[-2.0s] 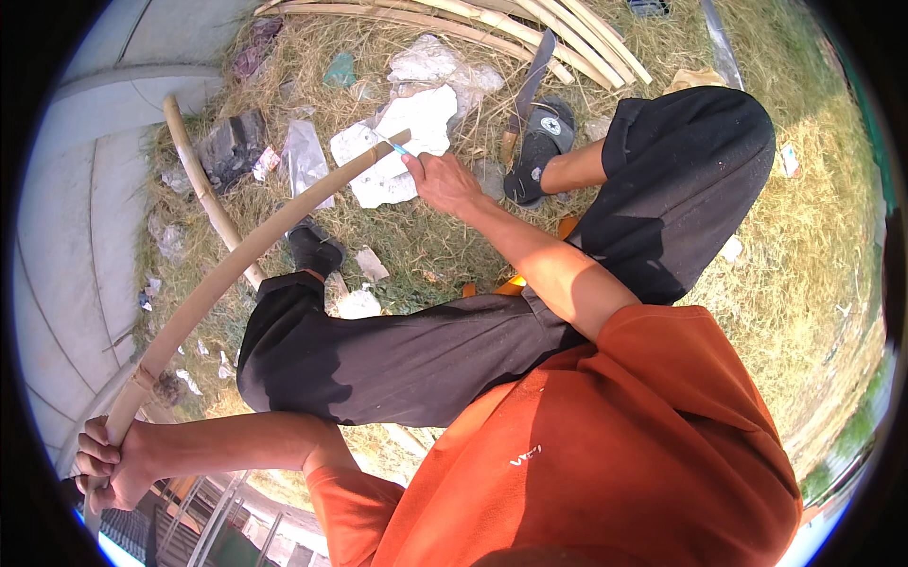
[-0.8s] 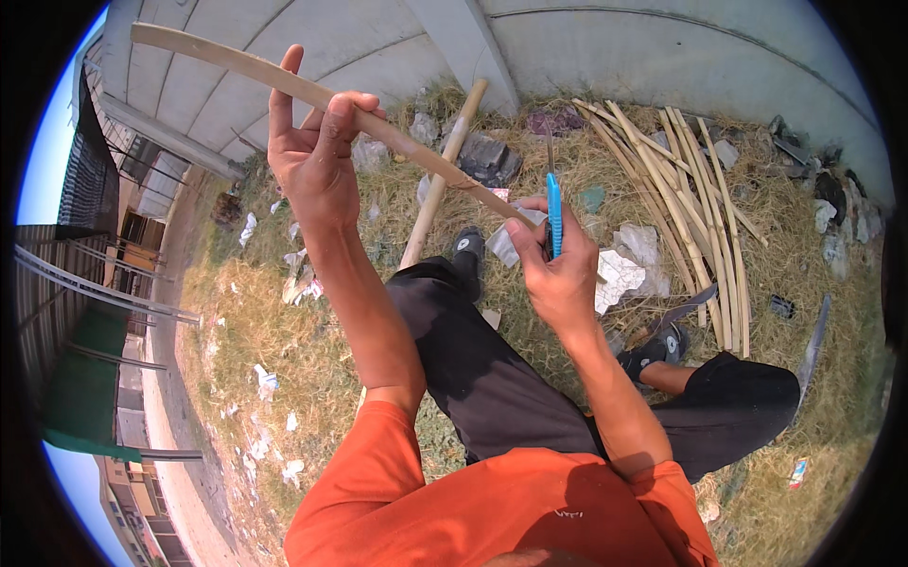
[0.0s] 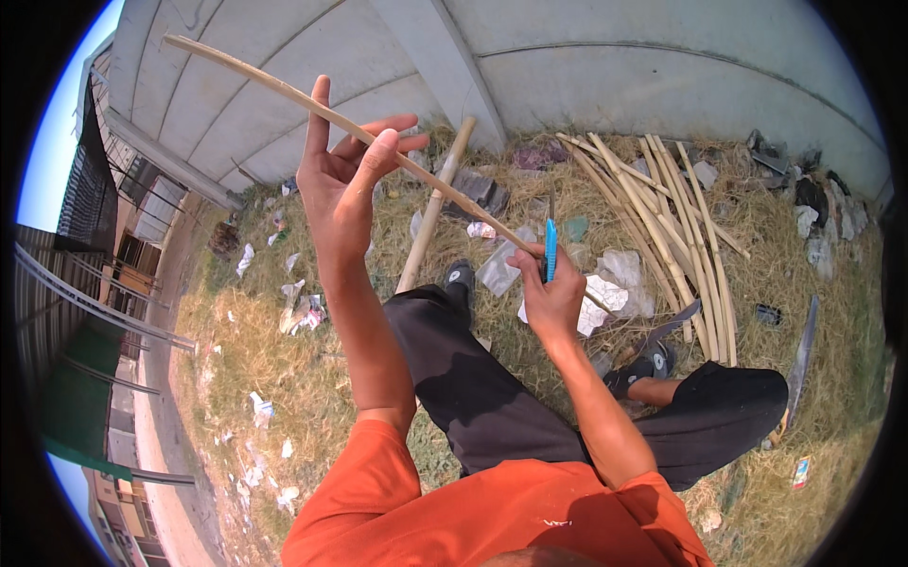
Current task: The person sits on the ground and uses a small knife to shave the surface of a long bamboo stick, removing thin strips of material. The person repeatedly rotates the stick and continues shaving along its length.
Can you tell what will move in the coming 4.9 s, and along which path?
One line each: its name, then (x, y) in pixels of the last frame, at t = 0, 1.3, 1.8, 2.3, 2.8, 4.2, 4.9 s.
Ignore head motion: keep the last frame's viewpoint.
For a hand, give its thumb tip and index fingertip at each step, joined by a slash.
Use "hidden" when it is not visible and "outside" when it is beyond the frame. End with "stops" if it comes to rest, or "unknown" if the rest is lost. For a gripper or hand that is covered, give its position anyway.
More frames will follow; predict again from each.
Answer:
blue utility knife: (550, 244) (524, 273) (530, 307) (543, 295) (555, 290) (703, 135) (563, 263)
long flat bamboo strip: (411, 167) (447, 180) (449, 199) (485, 208) (498, 188) (595, 225) (477, 229)
left hand: (398, 131)/(331, 88) (413, 124)/(410, 93) (413, 112)/(410, 123) (472, 129)/(462, 113) (491, 128)/(474, 84) (557, 288)/(564, 263) (410, 180)/(413, 193)
right hand: (523, 253)/(528, 249) (526, 295)/(528, 312) (514, 315)/(527, 325) (528, 301)/(542, 309) (543, 287)/(557, 298) (674, 129)/(672, 156) (553, 271)/(549, 283)

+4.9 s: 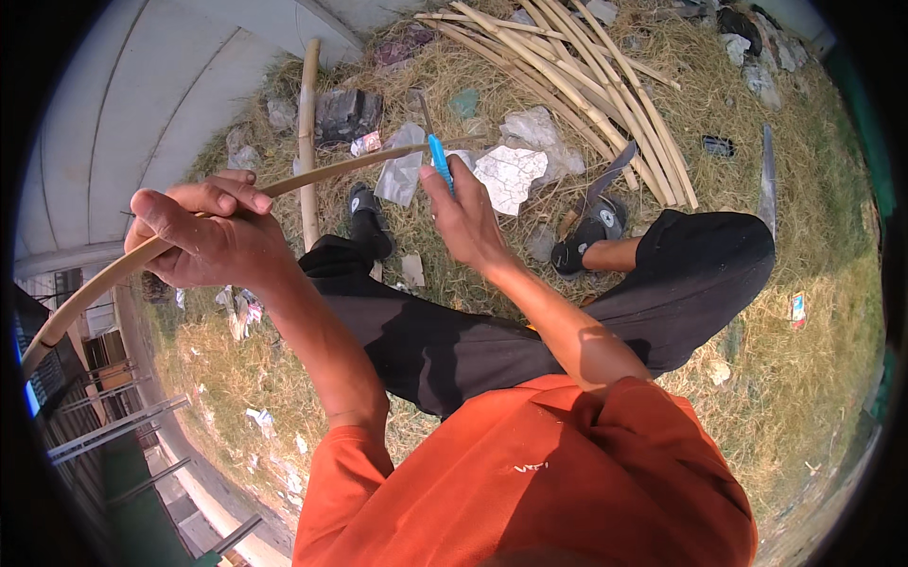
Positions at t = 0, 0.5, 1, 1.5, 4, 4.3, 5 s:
blue utility knife: (438, 156) (479, 188) (461, 196) (490, 205) (494, 200) (502, 200) (504, 199)
long flat bamboo strip: (263, 193) (299, 183) (307, 203) (329, 221) (328, 208) (327, 204) (336, 213)
left hand: (142, 207)/(169, 206) (97, 174)/(106, 210) (91, 213)/(97, 243) (89, 254)/(113, 298) (89, 231)/(111, 273) (96, 216)/(113, 266) (117, 248)/(133, 304)
right hand: (426, 171)/(432, 185) (484, 209)/(492, 217) (471, 221)/(480, 215) (496, 219)/(506, 221) (500, 202)/(509, 211) (502, 204)/(514, 213) (500, 195)/(508, 211)

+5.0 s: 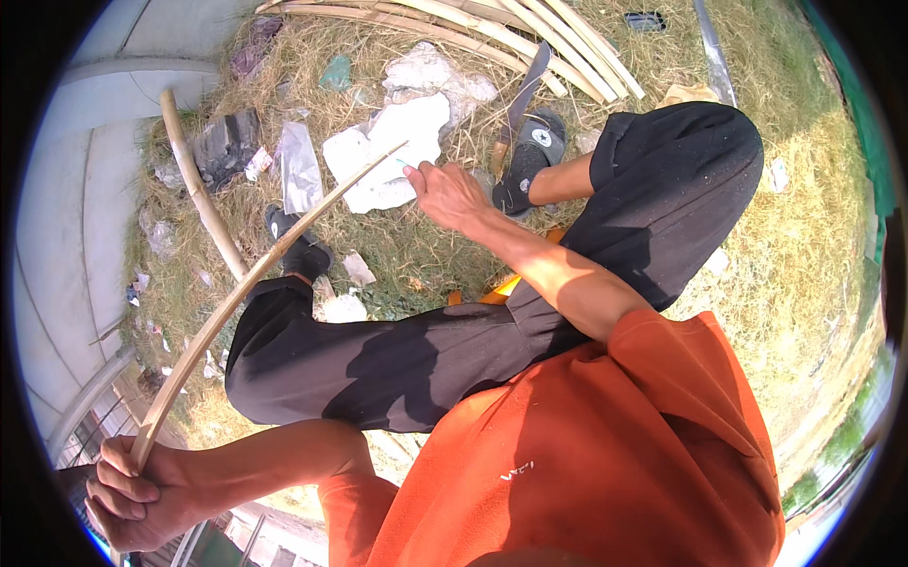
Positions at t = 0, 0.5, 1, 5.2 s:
blue utility knife: (409, 169) (400, 161) (409, 154) (403, 145)
long flat bamboo strip: (224, 309) (225, 302) (206, 300) (194, 257)
right hand: (401, 168)/(420, 179) (405, 175)/(424, 179) (410, 167)/(429, 173) (407, 157)/(424, 158)

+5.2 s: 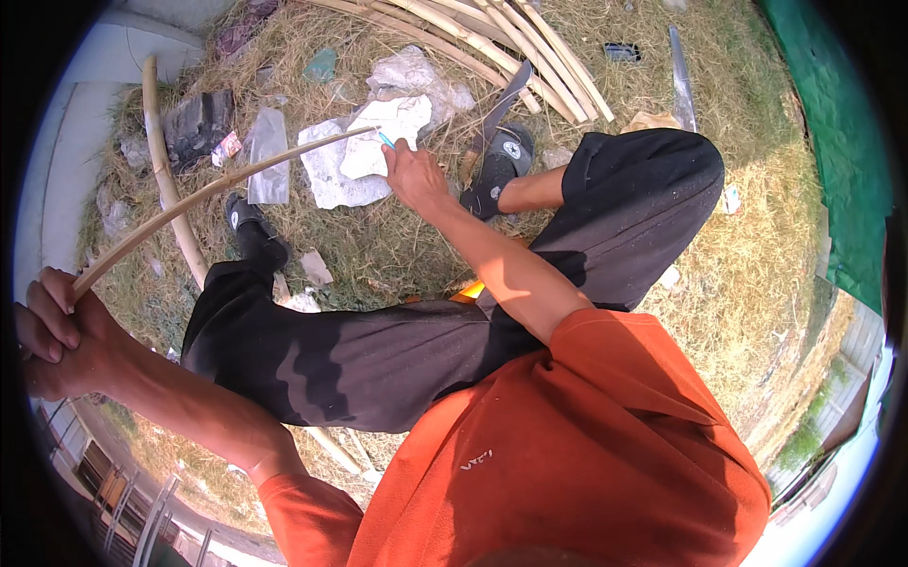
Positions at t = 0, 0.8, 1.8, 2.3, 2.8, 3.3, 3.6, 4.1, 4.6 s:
blue utility knife: (386, 140) (328, 189) (326, 173) (335, 195) (390, 156) (401, 143) (408, 141) (409, 146) (391, 161)
long flat bamboo strip: (167, 215) (185, 256) (175, 264) (204, 282) (193, 265) (180, 243) (176, 235) (180, 235) (208, 175)
right hand: (390, 152)/(404, 156) (340, 204)/(356, 202) (346, 186)/(354, 187) (351, 207)/(365, 211) (396, 163)/(405, 171) (405, 152)/(416, 157) (412, 146)/(423, 151) (410, 151)/(422, 157) (389, 186)/(380, 202)

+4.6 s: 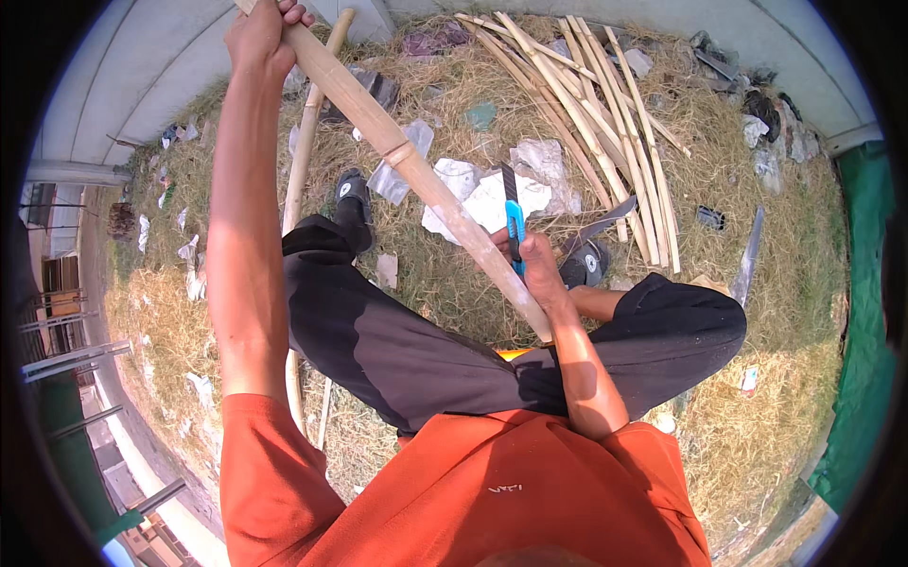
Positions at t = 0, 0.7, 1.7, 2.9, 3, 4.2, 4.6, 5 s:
blue utility knife: (515, 224) (465, 231) (605, 164) (532, 125) (510, 153) (546, 188) (506, 190) (478, 215)
long flat bamboo strip: (397, 152) (404, 140) (363, 193) (395, 185) stops
long yellowish split bamboo strip: (565, 96) (565, 96) (565, 96) (489, 106) (464, 122) (333, 118) (366, 116) (399, 150)
left hand: outside (410, 130)/(405, 113) (358, 214)/(336, 192) (389, 20)/(376, 14) (374, 10)/(360, 8) (207, 51)/(224, 50) (263, 41)/(277, 43) (235, 79)/(275, 105)
right hand: (507, 240)/(491, 248) (443, 255)/(450, 255) (602, 176)/(607, 172) (507, 143)/(499, 124) (491, 161)/(484, 141) (526, 203)/(538, 187) (494, 187)/(502, 178) (478, 230)/(479, 240)

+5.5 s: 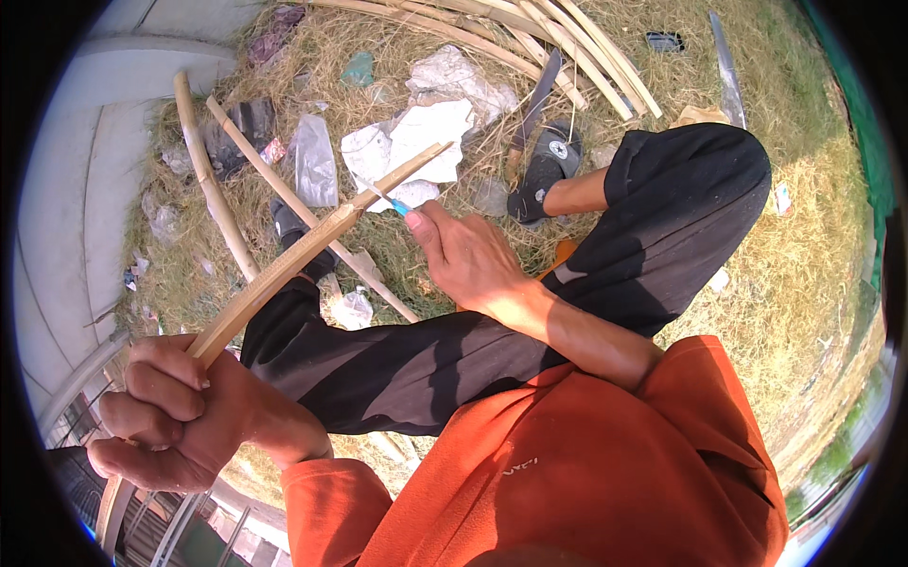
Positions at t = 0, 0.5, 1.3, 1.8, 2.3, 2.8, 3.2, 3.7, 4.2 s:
blue utility knife: (397, 206) (387, 218) (411, 182) (428, 169) (468, 144) (382, 202) (367, 220) (393, 190) (397, 230)
long yellowish split bamboo strip: (277, 276) (287, 284) (251, 276) (245, 266) (230, 254) (236, 262) (252, 274) (245, 270) (231, 269)
left hand: (105, 461)/(157, 442) (131, 454)/(171, 470) (118, 405)/(146, 431) (116, 404)/(138, 423) (102, 401)/(130, 420) (104, 391)/(134, 413) (133, 438)/(154, 446) (122, 418)/(151, 437) (110, 396)/(136, 425)
right hand: (414, 217)/(433, 227) (415, 210)/(429, 224) (428, 194)/(447, 204) (436, 180)/(456, 191) (473, 149)/(480, 164) (406, 208)/(420, 224) (395, 228)/(414, 243) (411, 195)/(425, 227) (396, 202)/(408, 254)

